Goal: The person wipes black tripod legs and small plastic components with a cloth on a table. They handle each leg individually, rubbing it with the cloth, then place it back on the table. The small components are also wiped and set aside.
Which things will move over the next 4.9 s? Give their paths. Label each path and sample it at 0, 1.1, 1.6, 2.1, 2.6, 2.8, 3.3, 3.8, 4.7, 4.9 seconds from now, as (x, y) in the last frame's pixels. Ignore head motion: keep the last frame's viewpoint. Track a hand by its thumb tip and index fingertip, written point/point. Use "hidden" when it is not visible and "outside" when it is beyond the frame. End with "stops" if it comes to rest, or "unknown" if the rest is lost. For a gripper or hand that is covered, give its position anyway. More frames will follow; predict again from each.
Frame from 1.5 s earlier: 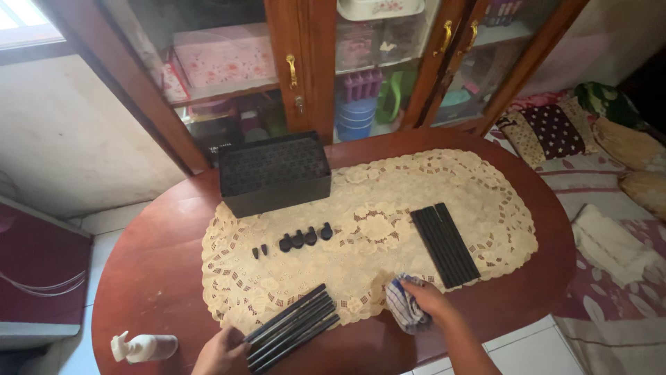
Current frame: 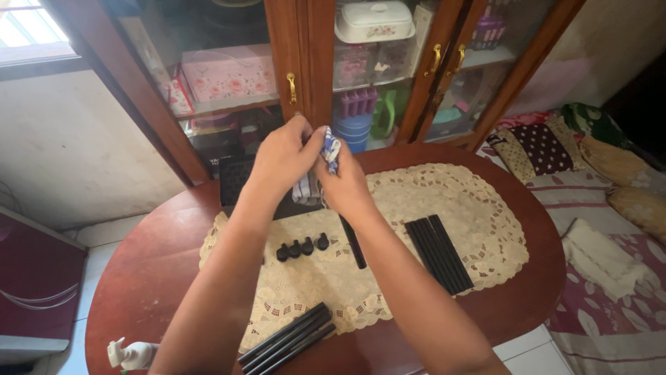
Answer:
blue and white checked cloth: (317, 167) (303, 225) (311, 249) (321, 275) (354, 273) (351, 208) (289, 168) (286, 188) (308, 247) (313, 259)
black tube leg: (339, 203) (291, 182) (284, 180) (289, 200) (272, 203) (287, 210) (316, 204) (304, 195) (273, 179) (274, 184)
left hand: (322, 132)/(308, 142) (261, 108)/(253, 128) (256, 109)/(247, 132) (264, 122)/(253, 153) (248, 123)/(240, 149) (273, 132)/(262, 148) (289, 122)/(281, 143) (273, 118)/(267, 135) (236, 111)/(234, 130) (236, 113)/(232, 131)
right hand: (316, 156)/(322, 139) (298, 210)/(303, 207) (306, 231)/(310, 232) (320, 256)/(308, 256) (350, 252)/(351, 253) (362, 188)/(354, 190) (285, 159)/(290, 141) (281, 175)/(285, 169) (302, 235)/(306, 235) (308, 247)/(309, 241)

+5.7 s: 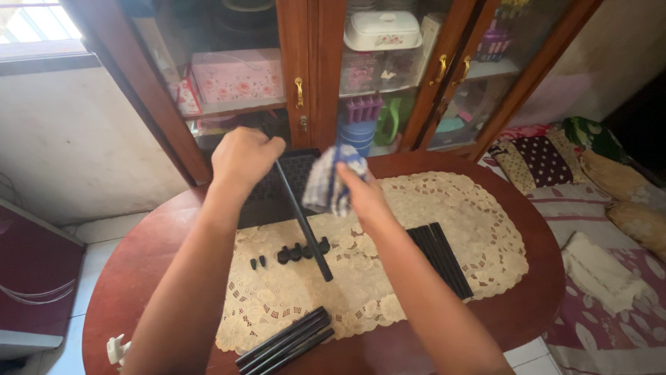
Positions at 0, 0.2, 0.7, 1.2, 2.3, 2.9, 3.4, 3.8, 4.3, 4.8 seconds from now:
blue and white checked cloth: (333, 180) (293, 170) (281, 189) (282, 207) (322, 284) (330, 224) (343, 248) (330, 268) (345, 238) (314, 176)
black tube leg: (300, 214) (315, 208) (312, 215) (292, 203) (274, 191) (332, 212) (341, 230) (324, 251) (321, 246) (329, 211)
left hand: (277, 142)/(266, 153) (283, 136)/(274, 152) (284, 135)/(276, 151) (267, 124)/(259, 145) (222, 119)/(227, 125) (268, 212)/(280, 224) (296, 211)/(301, 226) (339, 181)/(314, 195) (319, 175)/(308, 187) (314, 138)/(305, 156)
right hand: (340, 165)/(336, 162) (289, 170)/(297, 152) (280, 174)/(279, 165) (278, 192)/(282, 189) (321, 271)/(321, 268) (327, 217)/(330, 208) (337, 234)/(336, 230) (320, 260)/(318, 250) (354, 216)/(345, 221) (308, 172)/(310, 162)

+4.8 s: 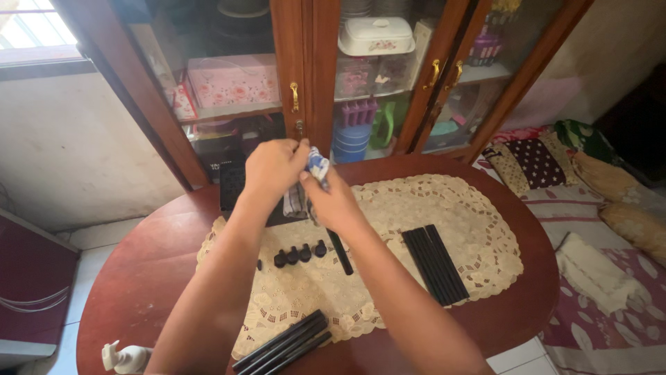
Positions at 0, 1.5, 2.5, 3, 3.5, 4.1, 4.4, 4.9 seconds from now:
blue and white checked cloth: (308, 179) (331, 274) (289, 184) (294, 224) (314, 249) (351, 269) (334, 196) (278, 198)
black tube leg: (324, 214) (292, 201) (305, 209) (285, 196) (286, 197) (265, 211) (298, 214) (302, 225)
left hand: (308, 141)/(299, 159) (258, 122)/(250, 148) (286, 133)/(276, 151) (259, 130)/(253, 154) (254, 128)/(244, 155) (244, 145)/(236, 159) (265, 158)/(255, 185) (278, 153)/(265, 180)
right hand: (302, 175)/(304, 165) (327, 266)/(333, 256) (281, 182)/(289, 170) (291, 223)/(300, 208) (310, 246)/(319, 229) (348, 255)/(352, 251) (329, 197)/(335, 186) (277, 200)/(282, 174)

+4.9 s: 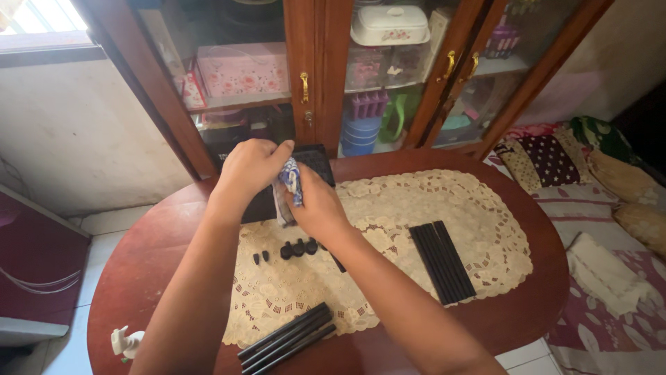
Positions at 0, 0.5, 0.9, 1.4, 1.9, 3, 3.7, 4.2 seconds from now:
blue and white checked cloth: (287, 189) (297, 222) (314, 249) (337, 277) (347, 274) (430, 304) (433, 306) (436, 304)
black tube leg: (310, 217) (297, 208) (290, 205) (292, 209) (301, 223) (413, 266) (420, 268) (420, 267)
left hand: (288, 143)/(274, 170) (271, 144)/(264, 164) (259, 137)/(252, 161) (255, 136)/(249, 154) (268, 160)/(262, 175) (256, 331)/(246, 338) (241, 360)/(241, 348) (239, 364)/(244, 346)
right hand: (286, 191)/(292, 165) (294, 228)/(300, 200) (310, 249)/(317, 230) (339, 280)/(341, 260) (330, 280)/(346, 263) (424, 302)/(433, 299) (428, 302)/(439, 303) (429, 299)/(447, 309)

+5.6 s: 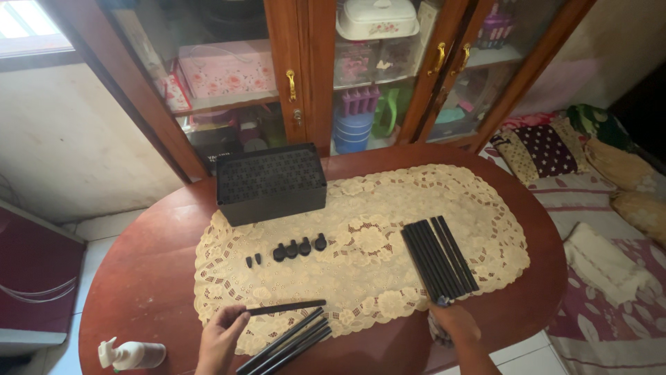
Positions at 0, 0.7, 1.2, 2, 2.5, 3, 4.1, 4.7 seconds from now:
blue and white checked cloth: (439, 321) (440, 324) (439, 333) (434, 332) (371, 241) (325, 178) (298, 235) (314, 267)
black tube leg: (279, 308) (262, 285) (268, 298) (257, 325) (284, 269) (319, 217) (297, 213) (291, 217)
left hand: (246, 316)/(245, 310) (233, 261)/(234, 264) (242, 248)/(243, 254) (233, 258)/(241, 266) (276, 198)/(277, 200) (316, 150)/(305, 156) (270, 144)/(266, 170) (255, 148)/(255, 170)
right hand: (427, 299)/(445, 313) (430, 304)/(436, 323) (429, 309)/(428, 326) (415, 315)/(434, 336) (384, 224)/(378, 226) (313, 178)/(313, 160) (291, 221)/(296, 219) (304, 252)/(310, 253)

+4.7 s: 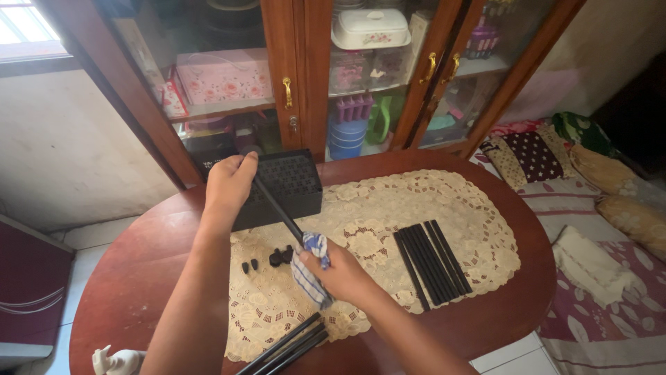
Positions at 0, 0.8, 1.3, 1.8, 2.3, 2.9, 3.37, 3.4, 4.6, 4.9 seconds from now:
blue and white checked cloth: (311, 269) (337, 300) (326, 214) (287, 218) (280, 241) (301, 266) (315, 277) (315, 278) (276, 199) (264, 216)
black tube leg: (287, 221) (288, 228) (295, 241) (312, 249) (288, 236) (279, 230) (281, 231) (281, 231) (294, 238) (281, 235)
left hand: (253, 153)/(252, 175) (246, 157)/(246, 176) (275, 175)/(265, 197) (279, 179)/(272, 198) (251, 172)/(246, 192) (239, 170)/(236, 193) (238, 172)/(236, 192) (238, 172)/(236, 193) (265, 172)/(256, 192) (255, 171)/(248, 191)
right hand: (301, 254)/(307, 255) (322, 287)/(327, 280) (335, 194)/(326, 198) (281, 207)/(282, 200) (272, 230)/(275, 225) (292, 255)/(295, 248) (305, 268)/(310, 263) (306, 269)/(311, 264) (270, 217)/(281, 195) (258, 222)/(267, 207)

